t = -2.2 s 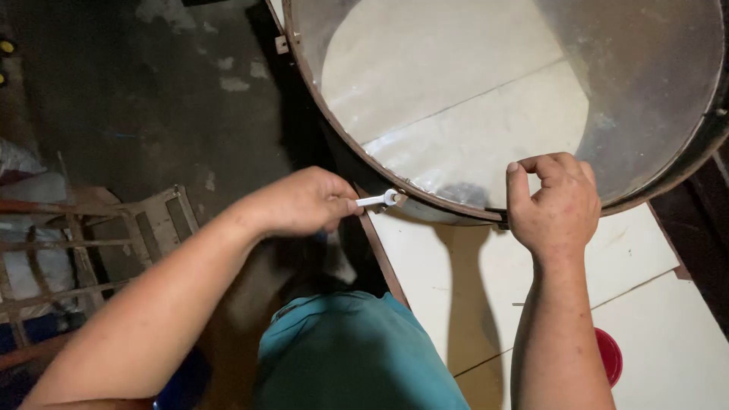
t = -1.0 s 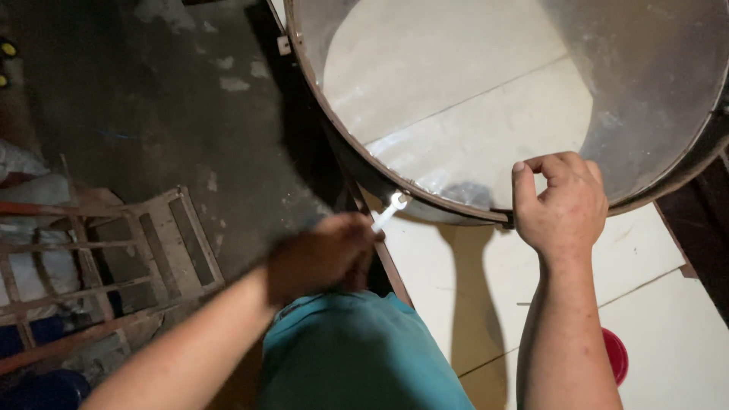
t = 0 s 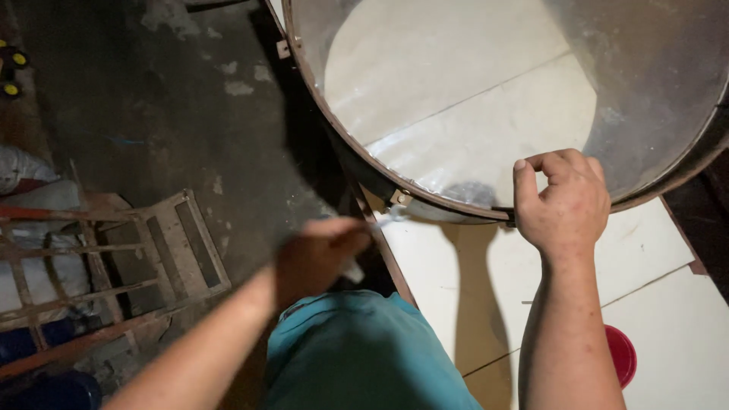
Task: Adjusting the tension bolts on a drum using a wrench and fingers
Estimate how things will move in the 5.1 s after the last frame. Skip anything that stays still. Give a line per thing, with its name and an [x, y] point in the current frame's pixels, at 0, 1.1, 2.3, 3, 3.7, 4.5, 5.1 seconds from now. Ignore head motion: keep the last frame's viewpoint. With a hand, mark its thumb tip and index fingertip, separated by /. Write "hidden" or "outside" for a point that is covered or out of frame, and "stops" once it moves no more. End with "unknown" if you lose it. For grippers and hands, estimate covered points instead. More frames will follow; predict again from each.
silver combination wrench: [374, 228] [395, 222] [487, 226] [360, 200] [376, 224] [422, 245] [343, 210]
left hand: [362, 233]/[371, 236] [394, 236]/[391, 237] [478, 220]/[484, 221] [351, 202]/[367, 191] [376, 233]/[398, 238] [418, 258]/[429, 239] [330, 218]/[342, 213]

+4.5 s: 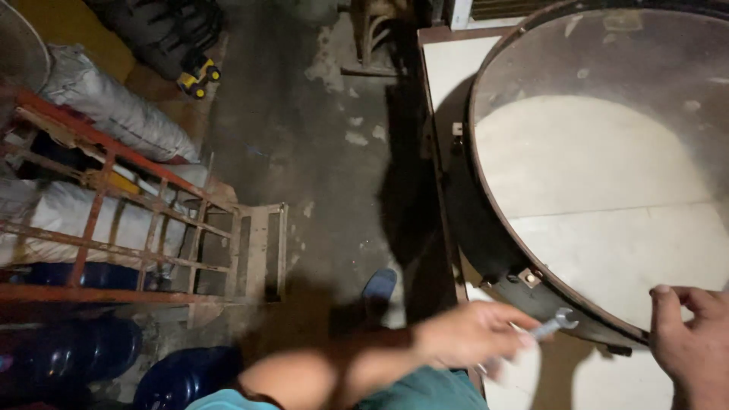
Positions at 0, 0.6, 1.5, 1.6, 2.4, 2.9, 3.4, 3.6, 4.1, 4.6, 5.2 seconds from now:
silver combination wrench: [533, 334] [469, 273] [559, 324] [576, 314] [478, 272] [552, 332] [535, 363] [544, 359] [486, 323] [463, 293] [531, 318]
small metal tension bolt: [530, 278] [520, 277] [528, 280] [531, 279] [521, 282] [532, 281] [537, 275] [537, 275] [537, 275] [522, 271] [536, 265]
left hand: [529, 344]/[540, 331] [456, 276]/[465, 275] [573, 325]/[585, 317] [590, 314]/[606, 321] [467, 270]/[485, 269] [566, 333]/[560, 332] [544, 375]/[541, 370] [558, 378]/[537, 374] [528, 245]/[521, 240] [504, 227]/[553, 254] [516, 226]/[536, 259]
right hand: [661, 288]/[658, 297] [659, 289]/[654, 296] [663, 291]/[659, 302] [666, 291]/[662, 302] [662, 295]/[656, 303] [661, 292]/[657, 300] [594, 385]/[599, 360] [538, 390]/[520, 377] [480, 337]/[487, 330] [446, 289]/[448, 294] [545, 332]/[535, 340]

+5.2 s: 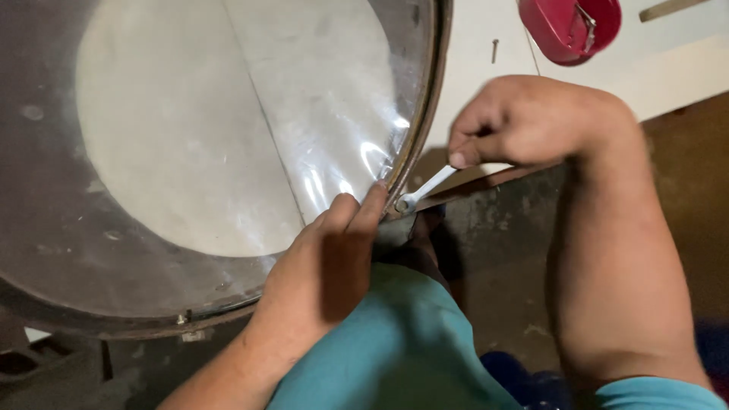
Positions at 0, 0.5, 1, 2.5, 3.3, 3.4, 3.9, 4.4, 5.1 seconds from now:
silver combination wrench: [442, 177] [434, 241] [421, 243] [440, 232] [418, 243] [420, 243] [417, 242] [453, 189] [455, 236]
left hand: [356, 241]/[384, 195] [351, 240]/[379, 182] [356, 240]/[379, 186] [377, 237]/[378, 190] [370, 234]/[379, 183] [365, 236]/[378, 184] [359, 239]/[380, 186] [365, 234]/[383, 189] [379, 230]/[371, 192]
right hand: [458, 163]/[467, 171] [449, 259]/[442, 244] [436, 266]/[433, 249] [458, 248]/[456, 227] [425, 267]/[428, 251] [429, 264]/[431, 249] [424, 263]/[424, 257] [467, 189]/[465, 179] [464, 243]/[464, 238]

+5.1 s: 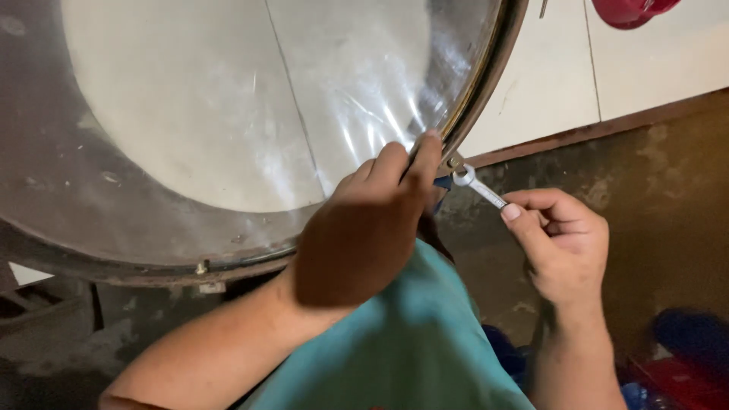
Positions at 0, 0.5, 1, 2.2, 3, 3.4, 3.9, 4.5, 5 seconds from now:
silver combination wrench: [498, 200] [475, 209] [455, 205] [491, 197] [483, 200] [480, 200] [475, 205] [490, 132] [496, 197]
left hand: [429, 184]/[431, 137] [425, 187]/[431, 130] [416, 195]/[434, 136] [432, 200]/[432, 137] [395, 193]/[430, 132] [394, 193]/[430, 132] [396, 196]/[430, 132] [427, 187]/[436, 131] [400, 192]/[420, 129]
right hand: [508, 209]/[508, 204] [486, 223]/[481, 222] [454, 224]/[449, 219] [505, 212]/[504, 195] [494, 221]/[496, 202] [492, 223]/[494, 204] [483, 228]/[487, 209] [515, 115]/[502, 118] [456, 169]/[473, 159]

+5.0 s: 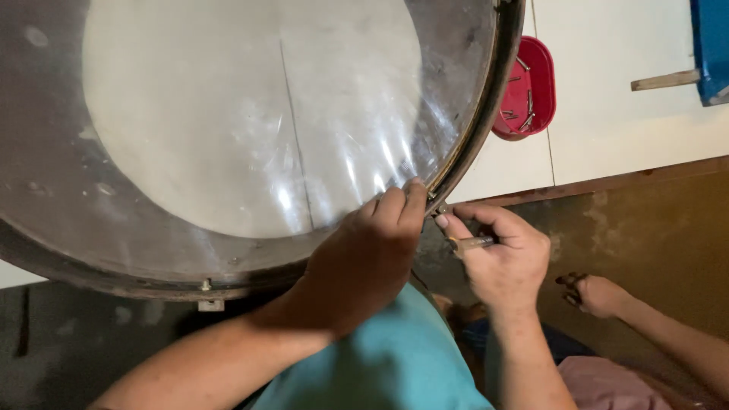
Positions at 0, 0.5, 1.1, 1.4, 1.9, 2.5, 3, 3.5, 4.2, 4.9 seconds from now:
silver combination wrench: [474, 243] [438, 233] [435, 223] [441, 231] [439, 219] [442, 218] [443, 225] [442, 222] [468, 212] [446, 216]
small metal tension bolt: [443, 210] [444, 215] [449, 211] [446, 210] [449, 208] [451, 211] [452, 213] [453, 227] [445, 232] [443, 231]
left hand: [396, 231]/[418, 181] [378, 258]/[374, 199] [386, 262]/[380, 214] [388, 264]/[381, 211] [392, 263]/[380, 228] [393, 265]/[383, 225] [393, 267]/[383, 221] [394, 273]/[381, 245] [391, 266]/[370, 238] [395, 278]/[378, 246]
right hand: [442, 216]/[456, 209] [447, 216]/[457, 212] [458, 227]/[455, 204] [444, 213]/[465, 223] [457, 214]/[459, 213] [451, 215]/[452, 206] [455, 215]/[459, 211] [459, 216]/[462, 211] [446, 218]/[477, 214] [459, 217]/[464, 215]

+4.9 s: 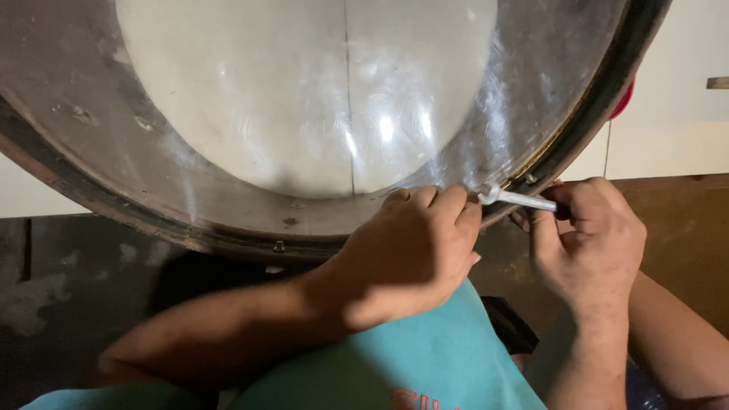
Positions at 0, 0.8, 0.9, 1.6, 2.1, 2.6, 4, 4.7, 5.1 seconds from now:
silver combination wrench: [527, 202] [542, 195] [534, 204] [540, 201] [542, 198] [539, 193] [529, 199] [555, 217] [577, 231]
small metal tension bolt: [521, 218] [527, 217] [526, 217] [528, 219] [526, 211] [528, 204] [540, 191] hidden hidden
left hand: [474, 261]/[465, 227] [477, 259]/[465, 229] [477, 259]/[463, 234] [476, 256]/[462, 233] [477, 257]/[465, 225] [475, 254]/[465, 225] [474, 244]/[462, 225] [474, 247]/[462, 226] [579, 261]/[574, 247]
right hand: [544, 205]/[549, 203] [533, 198]/[561, 201] [545, 200]/[556, 207] [553, 207]/[560, 196] [534, 205]/[559, 191] [531, 196]/[559, 193] [549, 194]/[550, 188] [515, 151]/[513, 142] [554, 202]/[548, 189]

